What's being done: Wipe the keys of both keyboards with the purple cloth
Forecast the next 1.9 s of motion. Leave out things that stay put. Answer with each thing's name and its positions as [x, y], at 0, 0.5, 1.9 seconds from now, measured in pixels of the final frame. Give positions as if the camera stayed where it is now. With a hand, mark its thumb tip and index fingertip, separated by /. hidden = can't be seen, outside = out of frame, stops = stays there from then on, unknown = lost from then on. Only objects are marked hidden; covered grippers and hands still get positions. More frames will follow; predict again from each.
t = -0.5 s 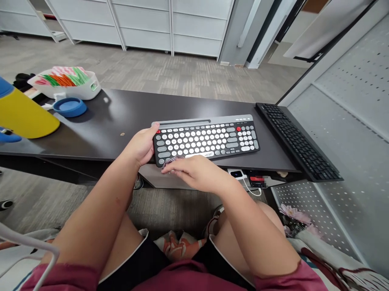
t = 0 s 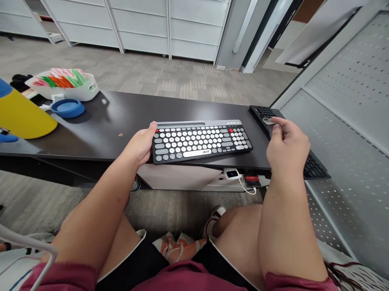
gray keyboard with round white keys: [202, 141] [202, 140] [176, 129]
purple cloth: [270, 124] [194, 147] [235, 124]
left hand: [156, 122]/[164, 131] [157, 122]/[165, 131] [125, 115]/[131, 123]
right hand: [274, 128]/[268, 121] [189, 158]/[178, 149] [248, 123]/[239, 114]

